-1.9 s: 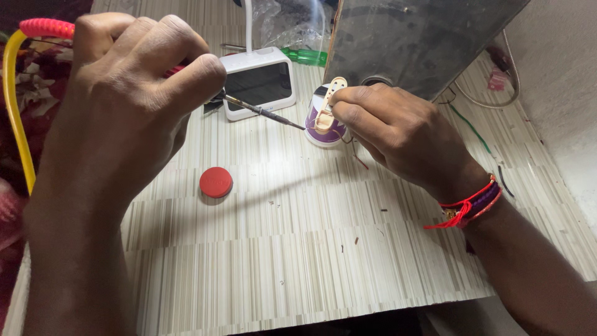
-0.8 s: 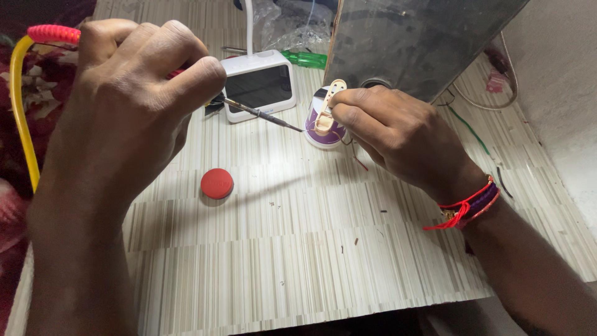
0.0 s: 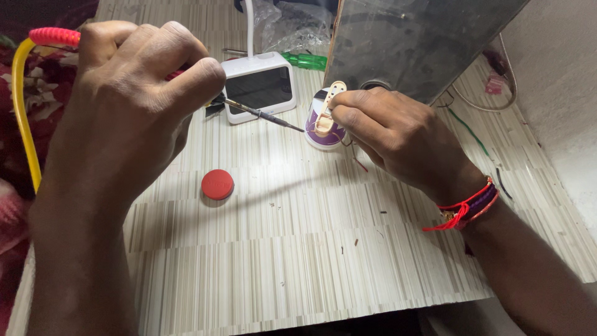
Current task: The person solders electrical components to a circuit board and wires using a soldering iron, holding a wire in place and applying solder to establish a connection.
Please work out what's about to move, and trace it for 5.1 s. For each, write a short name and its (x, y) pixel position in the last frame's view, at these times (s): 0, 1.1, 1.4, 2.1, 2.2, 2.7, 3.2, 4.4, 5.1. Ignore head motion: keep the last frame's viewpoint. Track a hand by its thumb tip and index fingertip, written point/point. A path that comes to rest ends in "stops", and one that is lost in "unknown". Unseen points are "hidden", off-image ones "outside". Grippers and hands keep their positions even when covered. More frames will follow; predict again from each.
left hand: (198, 82)/(200, 95) (202, 80)/(204, 98) (205, 81)/(205, 99) (202, 82)/(205, 98) (202, 81)/(205, 98) (204, 80)/(201, 93) (210, 80)/(208, 92) (205, 80)/(210, 87) (201, 83)/(208, 83)

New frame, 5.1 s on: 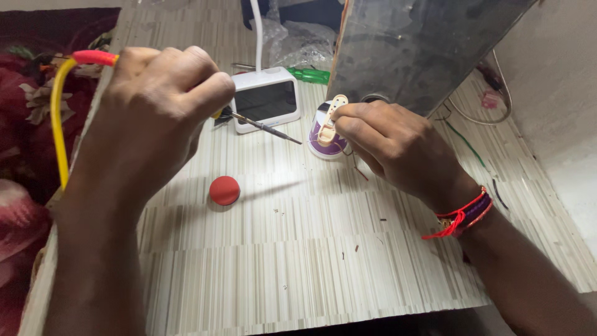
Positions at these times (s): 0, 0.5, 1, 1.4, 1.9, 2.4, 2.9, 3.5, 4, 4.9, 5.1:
red and yellow soldering iron: (205, 102) (191, 107) (229, 142) (256, 168) (248, 173) (247, 175) (246, 176) (315, 215) stops
left hand: (215, 94)/(221, 94) (208, 91)/(212, 91) (233, 158)/(237, 139) (262, 190)/(268, 165) (255, 194)/(260, 175) (254, 196)/(260, 175) (249, 195)/(261, 170) (275, 150)/(265, 136) (321, 163)/(330, 102) (338, 176)/(333, 86) (344, 176)/(337, 84)
right hand: (342, 139)/(342, 124) (342, 134)/(345, 121) (340, 134)/(343, 119) (339, 135)/(344, 120) (337, 136)/(342, 120) (337, 137)/(341, 119) (342, 131)/(349, 119) (364, 174)/(363, 167) (377, 173)/(379, 166) (338, 152)/(339, 139) (339, 151)/(338, 134)

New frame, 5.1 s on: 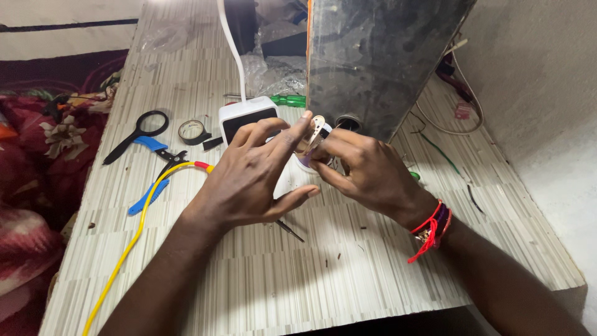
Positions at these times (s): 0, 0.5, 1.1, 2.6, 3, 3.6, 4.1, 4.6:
left hand: (317, 190)/(304, 111) (330, 197)/(313, 111) (311, 195)/(310, 111) (321, 194)/(326, 153) (265, 137)/(252, 110) (239, 119)/(229, 113) (186, 160)/(202, 151) (174, 137)/(173, 133)
right hand: (314, 168)/(313, 153) (315, 167)/(315, 154) (326, 172)/(321, 161) (355, 197)/(349, 190) (379, 211)/(378, 203) (452, 219)/(473, 193) (363, 246)/(363, 234) (321, 202)/(320, 189)

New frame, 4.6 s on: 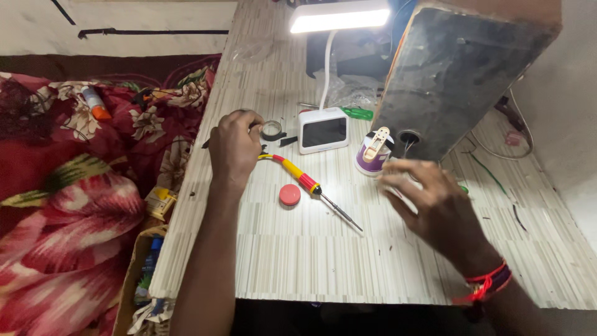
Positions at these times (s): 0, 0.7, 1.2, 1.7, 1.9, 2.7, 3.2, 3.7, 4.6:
left hand: (260, 127)/(260, 123) (239, 131)/(245, 123) (246, 126)/(250, 122) (248, 129)/(250, 126) (248, 129)/(251, 126) (250, 130)/(252, 123) (246, 127)/(248, 122) (239, 130)/(243, 123) (243, 134)/(246, 127)
right hand: (387, 194)/(387, 183) (473, 131)/(475, 127) (535, 162)/(535, 152) (513, 160)/(502, 138) (503, 144)/(497, 124) (489, 99)/(501, 94) (385, 94)/(385, 91) (370, 79)/(370, 81) (378, 67)/(377, 61)

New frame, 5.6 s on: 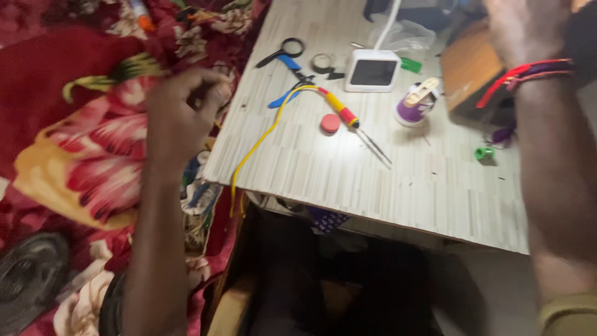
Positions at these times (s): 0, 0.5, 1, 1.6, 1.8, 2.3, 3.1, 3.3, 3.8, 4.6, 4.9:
wooden speaker box: (485, 70) (485, 70) (485, 70) (485, 70) (485, 70) (485, 70) (485, 70) outside outside outside outside
black cable: hidden hidden hidden hidden hidden hidden (496, 40) (496, 40) (496, 40) (496, 40) (466, 36)
left hand: (222, 86)/(222, 80) (116, 214)/(117, 203) (114, 285)/(112, 278) (206, 260)/(195, 238) (200, 250)/(194, 242) (230, 226)/(221, 225) (577, 88)/(552, 26) (574, 55)/(538, 13) outside/(566, 56) (538, 51)/(541, 34) (490, 51)/(482, 36)

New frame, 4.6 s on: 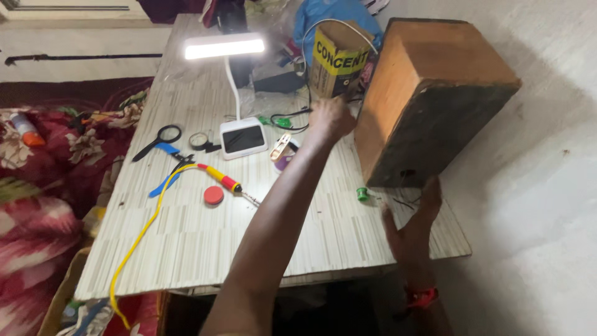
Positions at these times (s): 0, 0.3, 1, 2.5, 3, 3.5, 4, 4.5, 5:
black cable: (297, 116) (292, 119) (326, 112) hidden hidden hidden (290, 145) (237, 64) (200, 57)
left hand: (343, 117)/(342, 104) (325, 120)/(317, 109) (326, 74)/(328, 54) (401, 222)/(389, 212) unknown
right hand: (388, 202)/(439, 177) (400, 203)/(432, 179) (383, 208)/(388, 188) unknown

